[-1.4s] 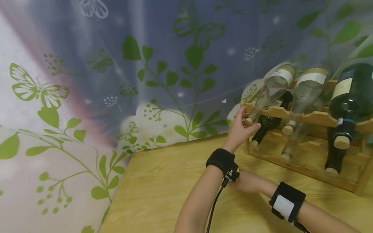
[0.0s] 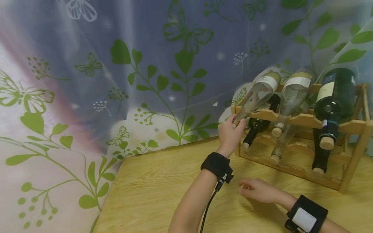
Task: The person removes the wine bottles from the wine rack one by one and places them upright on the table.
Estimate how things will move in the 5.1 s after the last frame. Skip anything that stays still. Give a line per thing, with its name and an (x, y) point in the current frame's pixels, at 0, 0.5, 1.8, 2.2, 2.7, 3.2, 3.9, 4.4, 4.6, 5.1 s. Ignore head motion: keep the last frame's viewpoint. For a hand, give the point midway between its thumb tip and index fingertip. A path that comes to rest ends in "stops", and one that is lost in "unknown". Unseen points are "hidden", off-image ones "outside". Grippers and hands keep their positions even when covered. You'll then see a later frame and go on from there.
clear corked glass bottle: (258, 95) (252, 102) (197, 145) (198, 177) (206, 177) (206, 147) (207, 131) (205, 131) (206, 127) (206, 127)
left hand: (238, 116) (226, 113) (173, 117) (188, 141) (194, 140) (184, 155) (186, 162) (188, 162) (196, 155) (253, 128)
right hand: (235, 184) (234, 184) (225, 183) (217, 175) (208, 178) (206, 145) (210, 134) (215, 136) (217, 146) (231, 181)

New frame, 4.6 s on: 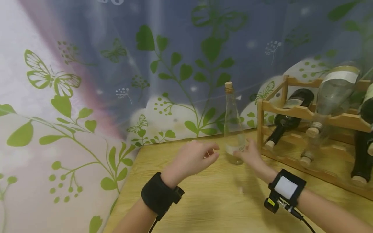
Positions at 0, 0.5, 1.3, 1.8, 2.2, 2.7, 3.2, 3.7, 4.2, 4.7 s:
clear corked glass bottle: (334, 96) (334, 96) (338, 96) (331, 104) (318, 108) (262, 151) (247, 160) (238, 140) stops
left hand: (219, 150) (284, 127) (318, 122) (310, 125) (279, 117) (232, 135) (228, 146) (198, 136) (183, 136) (189, 137)
right hand: (239, 142) (255, 180) (279, 197) (278, 195) (275, 187) (277, 167) (256, 162) (235, 150) stops

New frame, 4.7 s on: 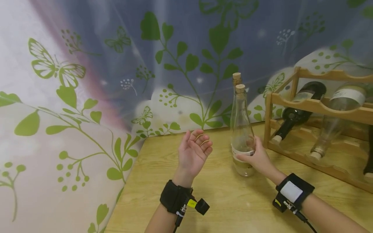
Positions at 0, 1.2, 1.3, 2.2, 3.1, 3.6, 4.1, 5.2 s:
slim dark wine bottle: (298, 110) (304, 109) (304, 109) (303, 110) (301, 112) (291, 125) (280, 133) (265, 180)
left hand: (195, 130) (283, 132) (284, 131) (281, 133) (279, 135) (267, 150) (250, 159) (247, 184)
right hand: (241, 143) (279, 162) (282, 163) (290, 169) (296, 175) (284, 169) (278, 153) (256, 171)

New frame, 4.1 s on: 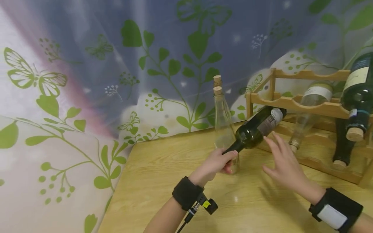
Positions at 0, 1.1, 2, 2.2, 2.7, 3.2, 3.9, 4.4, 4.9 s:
slim dark wine bottle: (256, 129) (239, 173) (204, 155) (193, 146) (189, 138) (193, 141) stops
left hand: (233, 156) (225, 178) (196, 152) (197, 161) (193, 171) (204, 169) (246, 144) (276, 130) (293, 131)
right hand: (258, 149) (237, 167) (205, 157) (195, 150) (191, 141) (201, 154) (243, 173) (258, 177) (269, 180)

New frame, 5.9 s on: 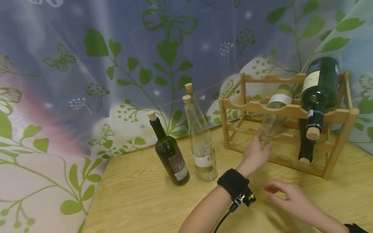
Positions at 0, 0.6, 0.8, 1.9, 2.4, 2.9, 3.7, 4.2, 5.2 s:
clear corked glass bottle: (274, 116) (263, 136) (255, 145) (231, 202) (224, 203) (203, 176) (174, 165) (170, 159) (169, 146)
left hand: (262, 137) (247, 158) (231, 169) (206, 199) (202, 211) (175, 184) (144, 202) (145, 207) (156, 206)
right hand: (259, 187) (256, 187) (256, 185) (227, 198) (222, 197) (197, 177) (169, 161) (166, 156) (166, 144)

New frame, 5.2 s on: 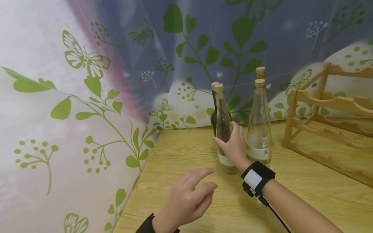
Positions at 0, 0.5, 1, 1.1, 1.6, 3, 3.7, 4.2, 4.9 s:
large green wine bottle with cream label: outside outside outside outside outside outside hidden hidden (314, 152)
left hand: (214, 184) (233, 180) (294, 170) (307, 167) outside outside outside (336, 140) (279, 145)
right hand: (221, 129) (230, 147) unknown

